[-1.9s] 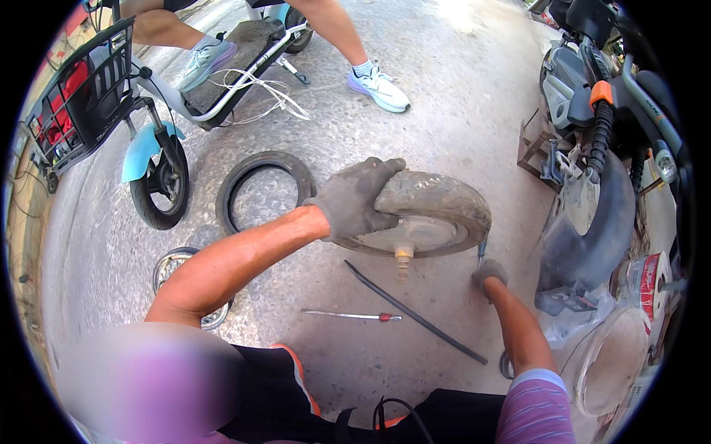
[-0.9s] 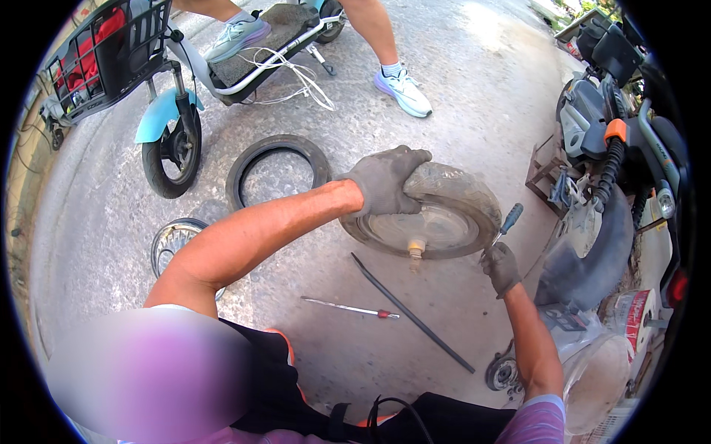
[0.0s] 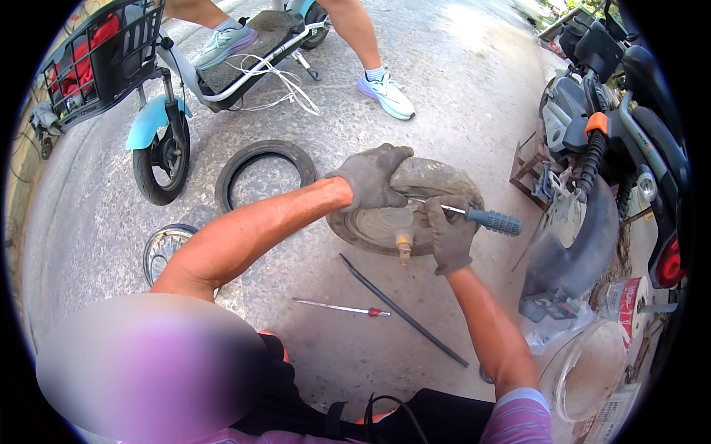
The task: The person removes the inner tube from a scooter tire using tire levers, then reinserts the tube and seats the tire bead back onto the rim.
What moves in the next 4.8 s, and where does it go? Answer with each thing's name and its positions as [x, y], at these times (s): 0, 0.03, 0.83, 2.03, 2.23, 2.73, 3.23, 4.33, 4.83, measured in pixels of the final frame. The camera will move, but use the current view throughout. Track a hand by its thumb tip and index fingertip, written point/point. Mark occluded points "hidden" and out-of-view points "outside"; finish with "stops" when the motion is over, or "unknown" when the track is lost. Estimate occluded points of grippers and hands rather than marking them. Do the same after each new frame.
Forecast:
blue-handled screwdriver: [475, 216] [474, 215] [468, 234] [470, 231] [468, 230] [470, 230] [467, 225] [460, 228] [468, 231]
right hand: [427, 202]/[436, 201] [427, 202]/[435, 201] [431, 205]/[424, 198] [431, 205]/[423, 198] [429, 204]/[421, 198] [429, 204]/[422, 197] [426, 203]/[419, 197] [421, 205]/[417, 203] [423, 206]/[420, 203]

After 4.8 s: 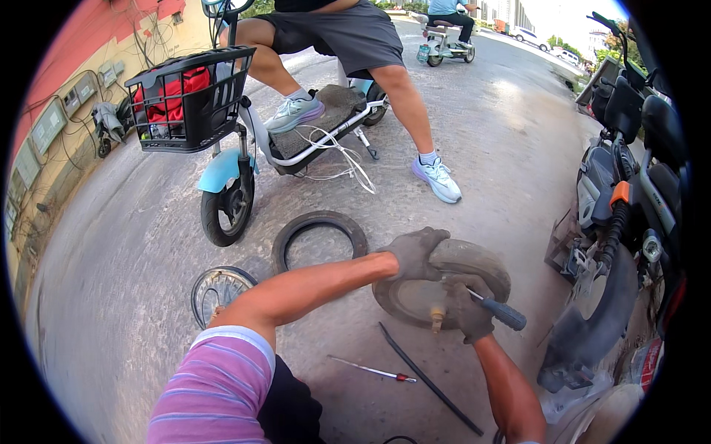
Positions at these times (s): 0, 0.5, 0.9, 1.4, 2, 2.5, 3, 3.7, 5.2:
blue-handled screwdriver: [494, 307] [494, 304] [488, 303] [488, 305] [488, 305] [489, 305] [486, 307] [486, 306] [433, 371]
right hand: [456, 284]/[453, 282] [463, 283]/[458, 281] [456, 284]/[452, 283] [451, 285]/[447, 281] [451, 285]/[447, 282] [451, 284]/[448, 281] [449, 286]/[445, 283] [450, 289]/[447, 284] [462, 282]/[479, 247]

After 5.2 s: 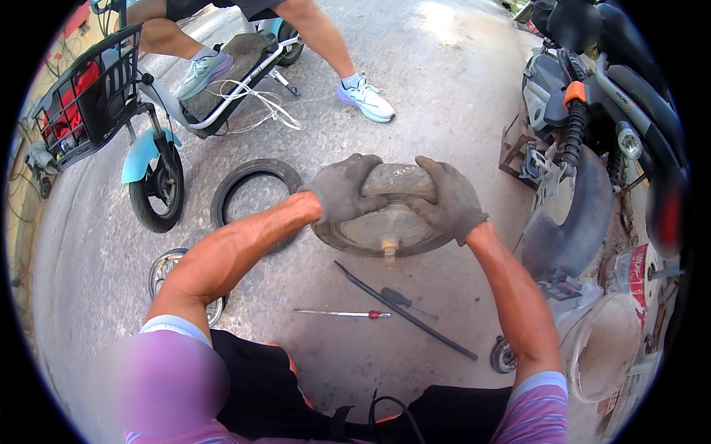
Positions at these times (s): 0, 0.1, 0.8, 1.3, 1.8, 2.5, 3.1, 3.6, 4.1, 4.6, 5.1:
dusty scooter wheel with tire: [391, 211] [392, 212] [390, 207] [389, 206] [387, 202] [383, 210] [372, 216] [362, 208] [356, 208] [346, 211] [391, 219]
left hand: [383, 204]/[376, 165] [384, 204]/[377, 166] [382, 188]/[371, 155] [383, 193]/[375, 151] [388, 183]/[372, 151] [386, 187]/[370, 157] [378, 205]/[374, 165] [368, 188]/[355, 168] [352, 196]/[346, 162] [326, 206]/[320, 166] [370, 207]/[364, 169]
right hand: [411, 201]/[421, 160] [412, 201]/[422, 161] [406, 187]/[419, 153] [407, 191]/[422, 154] [404, 183]/[420, 152] [402, 187]/[416, 158] [403, 211]/[416, 175] [384, 190]/[396, 167] [397, 212]/[405, 174] [401, 233]/[411, 208] [424, 210]/[424, 173]

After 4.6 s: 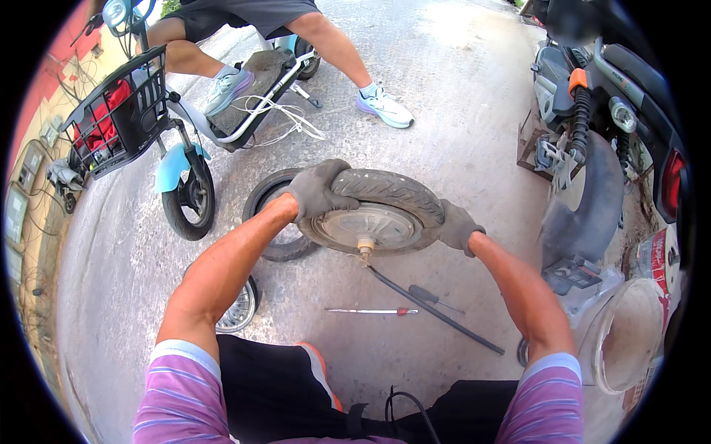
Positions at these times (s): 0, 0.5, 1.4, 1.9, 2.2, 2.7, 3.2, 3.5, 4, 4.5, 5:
dusty scooter wheel with tire: [373, 211] [415, 215] [408, 212] [394, 214] [393, 215] [388, 214] [382, 217] [410, 224] [402, 218] [400, 215] [387, 219]
left hand: [354, 206]/[346, 170] [395, 205]/[388, 171] [395, 199]/[380, 168] [391, 206]/[381, 168] [398, 201]/[384, 173] [387, 202]/[377, 168] [366, 208]/[354, 171] [381, 217]/[373, 175] [402, 199]/[393, 169] [399, 193]/[387, 167] [366, 208]/[360, 172]
right hand: [425, 230]/[435, 206] [445, 205]/[444, 171] [427, 194]/[430, 158] [433, 214]/[438, 180] [424, 208]/[433, 179] [424, 220]/[430, 181] [432, 237]/[439, 208] [445, 219]/[446, 185] [429, 208]/[437, 174] [421, 197]/[432, 177] [435, 239]/[445, 201]

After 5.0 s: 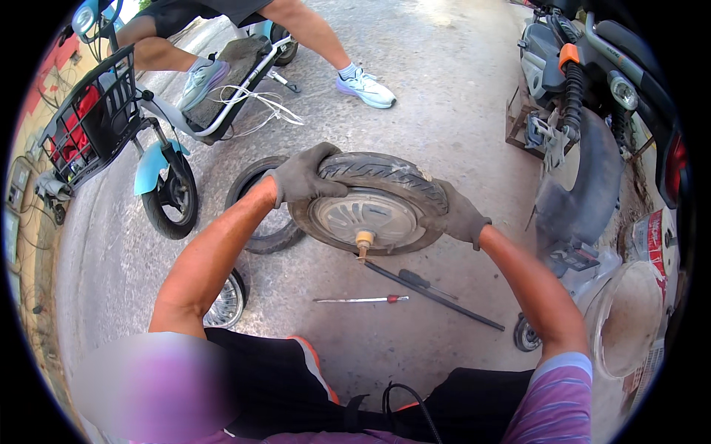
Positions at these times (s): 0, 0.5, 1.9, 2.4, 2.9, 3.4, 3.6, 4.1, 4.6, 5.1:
dusty scooter wheel with tire: [369, 204] [377, 206] [385, 207] [391, 209] [395, 211] [385, 205] [389, 197] [390, 202] stops
left hand: [345, 194]/[338, 156] [333, 209]/[328, 167] [385, 229]/[385, 178] [395, 216]/[388, 183] [399, 196]/[389, 189] [385, 181]/[381, 172] [385, 200]/[378, 155] [388, 194]/[374, 165] [381, 203]/[370, 167] [385, 206]/[383, 162]
right hand: [421, 223]/[430, 182] [423, 219]/[432, 185] [404, 231]/[403, 195] [394, 226]/[405, 184] [393, 231]/[408, 186] [392, 215]/[404, 174] [401, 198]/[408, 158] [408, 194]/[415, 161] [403, 199]/[410, 167] [399, 207]/[407, 168]

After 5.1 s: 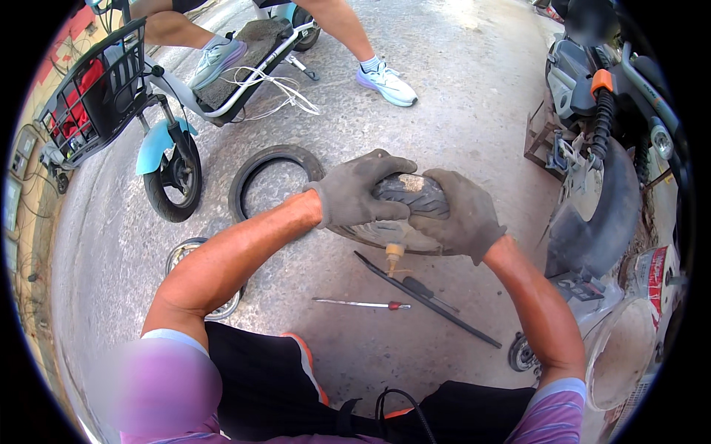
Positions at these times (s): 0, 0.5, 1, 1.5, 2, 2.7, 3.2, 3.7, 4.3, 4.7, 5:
dusty scooter wheel with tire: [402, 213] [405, 212] [401, 211] [395, 216] [403, 214] [400, 232] [396, 242] [397, 234] [397, 219] [391, 206] [387, 205]
left hand: [402, 216]/[404, 168] [405, 208]/[407, 167] [406, 203]/[401, 164] [401, 210]/[395, 183] [396, 218]/[409, 158] [385, 258]/[402, 199] [382, 271]/[400, 224] [386, 263]/[403, 188] [374, 234]/[380, 178] [382, 210]/[386, 161] [385, 204]/[379, 164]
right hand: [416, 218]/[428, 177] [417, 213]/[429, 174] [413, 215]/[429, 176] [403, 227]/[420, 186] [415, 217]/[430, 172] [412, 258]/[426, 203] [412, 266]/[423, 211] [409, 261]/[422, 205] [432, 248]/[443, 196] [418, 225]/[431, 186] [416, 216]/[429, 183]

